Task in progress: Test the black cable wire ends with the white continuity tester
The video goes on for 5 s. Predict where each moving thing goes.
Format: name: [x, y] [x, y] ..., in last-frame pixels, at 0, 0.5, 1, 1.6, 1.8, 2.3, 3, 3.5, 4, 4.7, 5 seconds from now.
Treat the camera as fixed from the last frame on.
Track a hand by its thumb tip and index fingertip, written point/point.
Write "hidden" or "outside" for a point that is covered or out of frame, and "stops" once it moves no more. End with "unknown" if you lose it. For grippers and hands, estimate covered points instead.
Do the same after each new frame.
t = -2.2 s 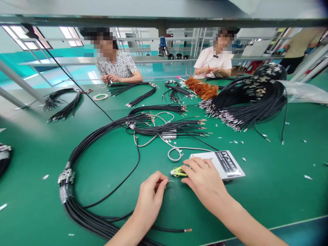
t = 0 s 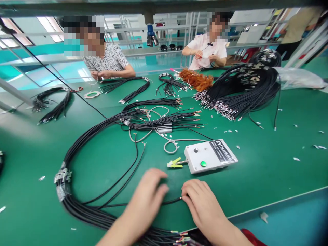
black cable with stripped end: [164, 203] [135, 208] [134, 209] [134, 209] [134, 207] [134, 207] [134, 205] [134, 208] [133, 208] [125, 206] [125, 203]
left hand: [160, 181]/[160, 176] [172, 194]/[175, 207] [171, 194]/[173, 204] [168, 191]/[171, 187] [174, 191]/[173, 189] [171, 185]/[170, 184] [176, 186]/[174, 185] [171, 183]/[168, 189] [169, 189]/[173, 196] [165, 170]/[165, 176] [165, 165]/[164, 170]
right hand: [187, 195]/[184, 202] [175, 192]/[177, 193] [179, 189]/[176, 193] [167, 189]/[169, 194] [168, 190]/[171, 195] [167, 187]/[168, 193] [167, 187]/[169, 192] [180, 187]/[179, 192] [171, 191]/[179, 197] [178, 167]/[178, 162] [180, 162]/[181, 166]

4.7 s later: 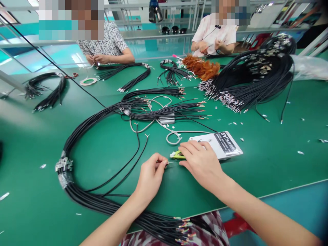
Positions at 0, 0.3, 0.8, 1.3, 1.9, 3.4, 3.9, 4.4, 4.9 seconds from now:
black cable with stripped end: [128, 195] [127, 194] [129, 192] [130, 191] [145, 185] [138, 174] stops
black cable with stripped end: hidden hidden hidden hidden hidden [158, 201] [143, 196] stops
left hand: [167, 161]/[167, 167] [167, 156]/[166, 161] [169, 154]/[168, 159] [169, 154]/[169, 158] [147, 145]/[146, 150] [162, 204]/[162, 204] [177, 184]/[177, 190] [177, 179]/[174, 185] [181, 179]/[178, 175]
right hand: [181, 158]/[181, 153] [183, 153]/[183, 157] [182, 154]/[181, 155] [212, 170]/[209, 172] [203, 184]/[196, 183] [191, 185]/[186, 182] [182, 176]/[180, 177] [182, 175]/[178, 178] [170, 178]/[174, 183]

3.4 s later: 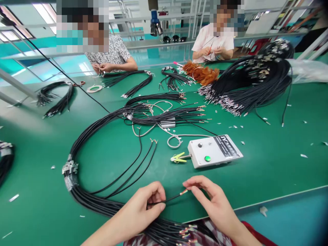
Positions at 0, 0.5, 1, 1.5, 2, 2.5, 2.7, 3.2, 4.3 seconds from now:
black cable with stripped end: [159, 203] [144, 197] [145, 197] [144, 198] [146, 197] [146, 197] [146, 196] [138, 196] [135, 191]
left hand: [163, 206]/[163, 206] [177, 186]/[177, 192] [177, 180]/[175, 187] [181, 181]/[179, 177] [169, 173]/[172, 172] [174, 178]/[174, 179] [171, 178]/[175, 181] [171, 171]/[174, 176] [167, 157]/[170, 162]
right hand: [191, 187]/[187, 184] [182, 177]/[181, 179] [182, 176]/[178, 180] [171, 180]/[175, 185] [171, 179]/[172, 185] [176, 179]/[176, 184] [179, 177]/[178, 183] [178, 175]/[178, 167] [184, 156]/[183, 159]

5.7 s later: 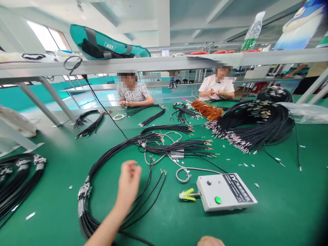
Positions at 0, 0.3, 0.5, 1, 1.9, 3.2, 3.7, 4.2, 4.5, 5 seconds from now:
black cable with stripped end: hidden [155, 231] [156, 229] [159, 222] [155, 228] [150, 234] [144, 225] [145, 224] [147, 223] [153, 193]
left hand: [144, 170]/[143, 170] outside/[191, 245] [189, 222]/[190, 238] [192, 223]/[194, 232] [186, 211]/[185, 217] [179, 210]/[181, 221] [178, 194]/[178, 201] [179, 192]/[179, 200] [179, 192]/[180, 199] [143, 160]/[142, 165]

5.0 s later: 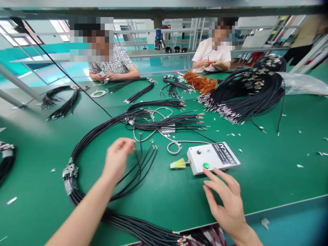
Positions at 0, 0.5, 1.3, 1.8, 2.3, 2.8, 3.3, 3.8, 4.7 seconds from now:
black cable with stripped end: [138, 169] [129, 166] stops
black cable with stripped end: hidden [148, 226] [145, 205] [144, 202] [144, 203] [143, 204] [143, 203] [144, 203] [136, 202]
left hand: [128, 138]/[128, 144] [156, 237]/[164, 236] [171, 190]/[169, 195] [169, 192]/[171, 199] [171, 189]/[169, 194] [177, 187]/[173, 183] [169, 179]/[168, 187] [172, 180]/[171, 184] [169, 168]/[169, 174]
right hand: [208, 186]/[204, 184] [197, 195]/[189, 191] [164, 238]/[156, 244] [177, 181]/[175, 182] [177, 182]/[176, 185] [170, 184]/[171, 190] [170, 181]/[173, 190] [173, 180]/[175, 188] [182, 163]/[181, 165]

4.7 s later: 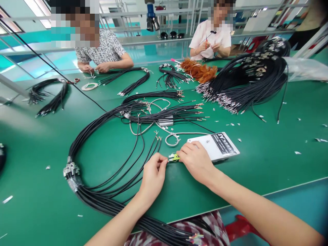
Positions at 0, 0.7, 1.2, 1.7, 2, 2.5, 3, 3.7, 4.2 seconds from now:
black cable with stripped end: [133, 196] [136, 194] [136, 193] [130, 172] [155, 174] [113, 168] [134, 188] stops
black cable with stripped end: hidden hidden hidden hidden hidden hidden [138, 225] [155, 201] [143, 199]
left hand: [167, 161]/[167, 167] [166, 158]/[168, 162] [165, 157]/[166, 162] [125, 140]/[126, 142] [149, 184]/[158, 181] [117, 184]/[127, 169] [144, 239]/[144, 239] [172, 195]/[170, 198] [174, 185]/[174, 191]
right hand: [181, 155]/[180, 157] [180, 157]/[180, 156] [212, 168]/[208, 171] [209, 177]/[203, 177] [198, 190]/[189, 188] [193, 189]/[184, 187] [190, 190]/[182, 189] [179, 189]/[177, 190] [174, 175]/[174, 180]

